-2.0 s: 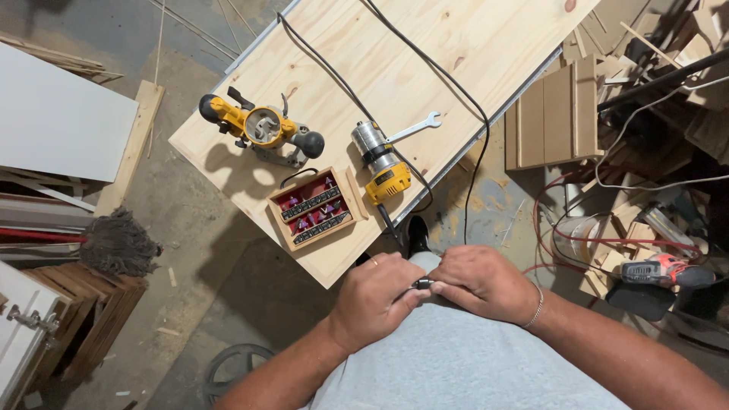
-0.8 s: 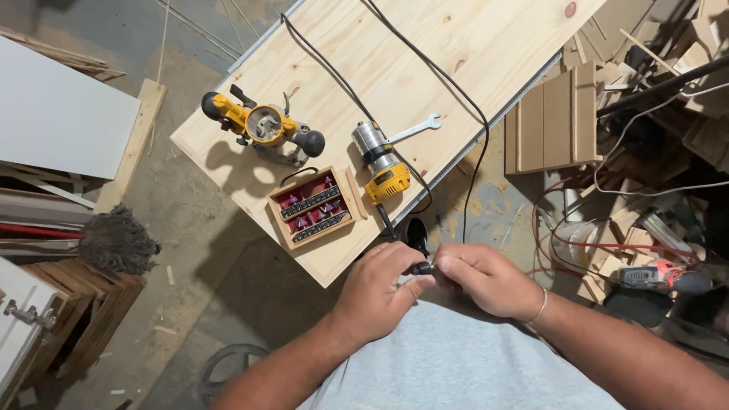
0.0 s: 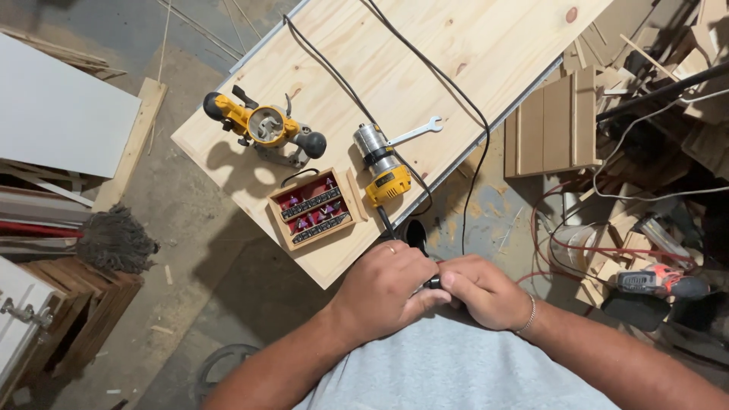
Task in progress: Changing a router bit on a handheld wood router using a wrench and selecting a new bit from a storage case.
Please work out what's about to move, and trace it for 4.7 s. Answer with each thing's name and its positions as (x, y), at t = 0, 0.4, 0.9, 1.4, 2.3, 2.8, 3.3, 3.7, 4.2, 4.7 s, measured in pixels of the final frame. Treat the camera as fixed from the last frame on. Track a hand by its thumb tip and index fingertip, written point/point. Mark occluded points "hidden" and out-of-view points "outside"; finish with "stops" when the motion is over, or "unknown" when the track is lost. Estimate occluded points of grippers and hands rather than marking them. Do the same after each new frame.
silver straight router bit: hidden hidden (447, 287) (442, 256) (375, 231) (353, 239) (345, 220) (334, 219) hidden hidden
black router collet nut: (433, 282) (439, 288) (430, 292) (400, 272) (361, 245) (342, 250) hidden hidden hidden hidden
left hand: (449, 297)/(430, 282) (457, 298)/(442, 288) (448, 296)/(423, 299) (390, 267)/(395, 249) (372, 235)/(372, 244) (333, 254)/(330, 240) (303, 241)/(304, 234) (303, 243)/(304, 244) stops
right hand: (442, 274)/(458, 302) (452, 276)/(463, 309) (446, 298)/(461, 310) (450, 256)/(435, 266) (378, 232)/(380, 238) (360, 234)/(358, 232) (350, 219)/(350, 217) (338, 217)/(339, 211) (334, 215)/(335, 210) (331, 219)/(335, 214)

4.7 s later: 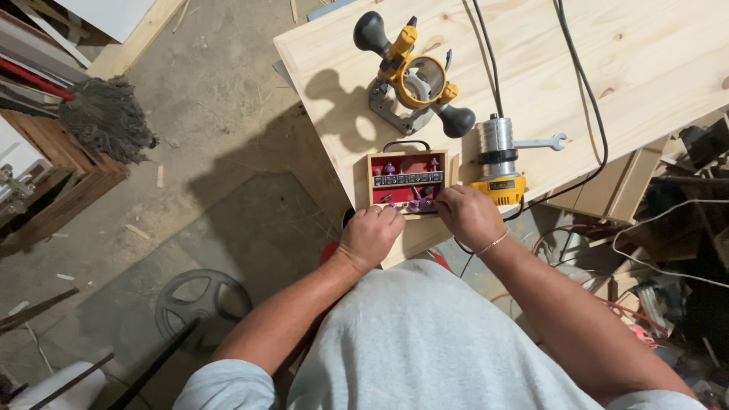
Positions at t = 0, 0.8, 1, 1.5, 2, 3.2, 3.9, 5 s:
left hand: (396, 220)/(396, 221) (389, 228)/(388, 226) (381, 210)/(379, 200) (379, 197)/(375, 196) (359, 217)/(361, 214) (389, 180)/(386, 182) (388, 185)/(384, 191) (390, 183)/(384, 191)
right hand: (435, 206)/(441, 203) (384, 209)/(411, 207) (397, 205)/(407, 195) (403, 199)/(408, 188) (401, 209)/(400, 193) (463, 189)/(461, 183) (429, 173)/(429, 167) (426, 172)/(428, 167)

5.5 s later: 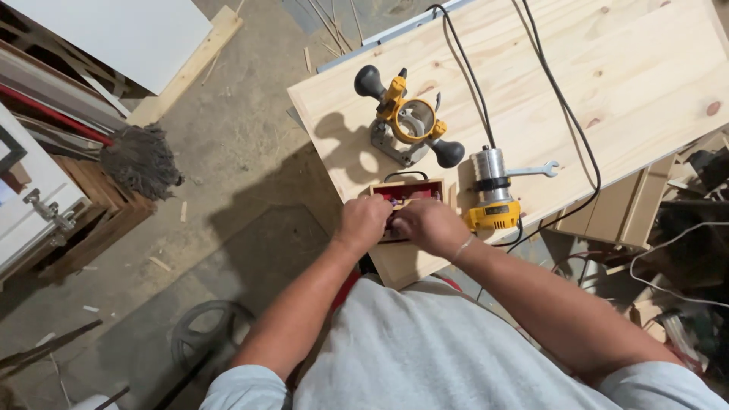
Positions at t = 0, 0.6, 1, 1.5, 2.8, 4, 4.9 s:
left hand: (386, 207)/(381, 216) (368, 236)/(358, 220) (368, 232)/(358, 211) (392, 212)/(386, 205) (389, 205)/(380, 206) (424, 224)/(415, 225) (432, 221)/(424, 222)
right hand: (394, 223)/(396, 218) (379, 236)/(379, 226) (383, 228)/(384, 224) (429, 202)/(427, 192) (447, 236)/(445, 231) (434, 266)/(434, 236) (432, 264)/(433, 233)

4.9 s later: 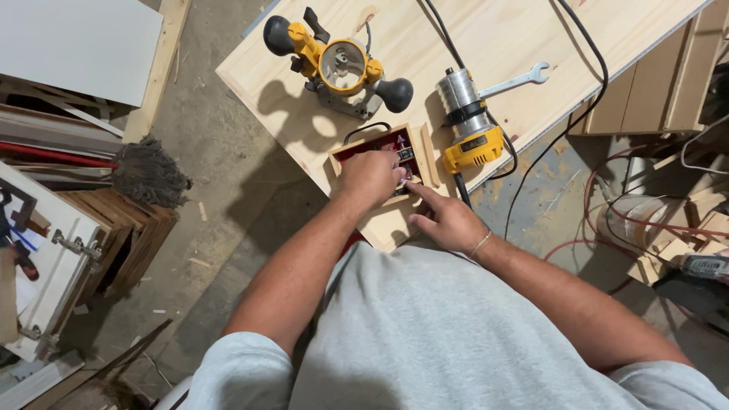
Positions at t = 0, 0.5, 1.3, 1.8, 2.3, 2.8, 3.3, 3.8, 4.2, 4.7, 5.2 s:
wooden bit holder strip with black label: (401, 189) (384, 195) (385, 195) (388, 195) (387, 195) (379, 196) stops
left hand: (403, 172)/(397, 174) (364, 181)/(364, 178) (361, 208)/(361, 193) (367, 201)/(366, 187) (373, 208)/(365, 197) (378, 206)/(365, 200) (376, 200)/(365, 198) (375, 200)/(367, 199) stops

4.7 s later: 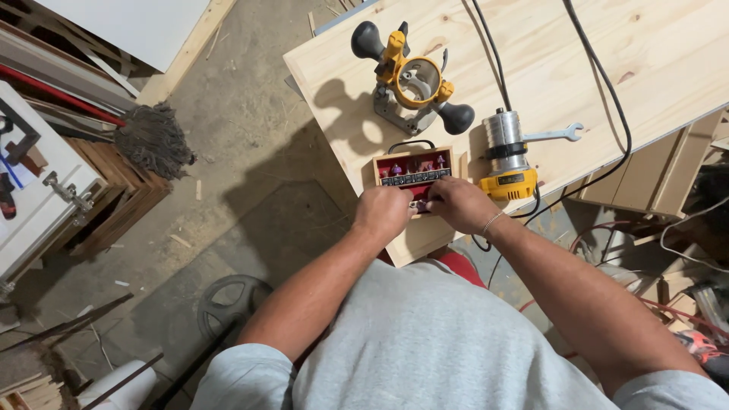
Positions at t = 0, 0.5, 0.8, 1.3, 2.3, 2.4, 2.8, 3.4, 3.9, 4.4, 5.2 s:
purple router bit: hidden hidden (453, 158) (460, 213) (474, 232) (471, 229) (466, 227) (468, 225) (441, 217) (334, 172) (323, 148)
left hand: (410, 212)/(405, 208) (411, 210)/(406, 207) (405, 202)/(401, 206) (461, 218)/(459, 224) (475, 227)/(470, 235) (471, 223)/(467, 232) (454, 213)/(453, 232) (454, 211)/(448, 241) (445, 216)/(443, 208) (327, 167)/(329, 164) (321, 152)/(319, 143)
right hand: (427, 207)/(430, 199) (427, 204)/(429, 198) (457, 157)/(456, 157) (460, 219)/(455, 203) (480, 232)/(475, 228) (478, 229)/(473, 229) (474, 226)/(465, 239) (473, 229)/(470, 220) (449, 218)/(444, 222) (426, 226)/(418, 222) (445, 245)/(437, 239)

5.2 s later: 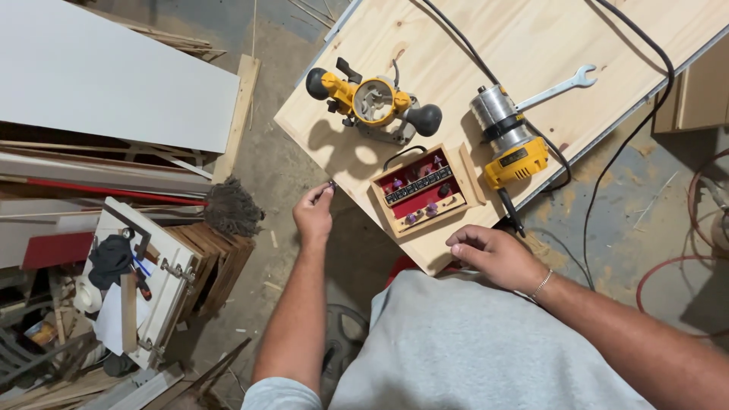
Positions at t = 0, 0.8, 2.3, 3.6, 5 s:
purple router bit: (330, 186) (327, 180) (502, 187) (546, 166) hidden
left hand: (330, 189)/(327, 182) (330, 183)/(326, 178) (493, 180)/(492, 189) (533, 154)/(530, 156) (521, 154)/(513, 143)
right hand: (456, 249)/(448, 245) (454, 248)/(448, 244) (488, 199)/(489, 172) (553, 180)/(553, 167) (571, 104)/(566, 96)

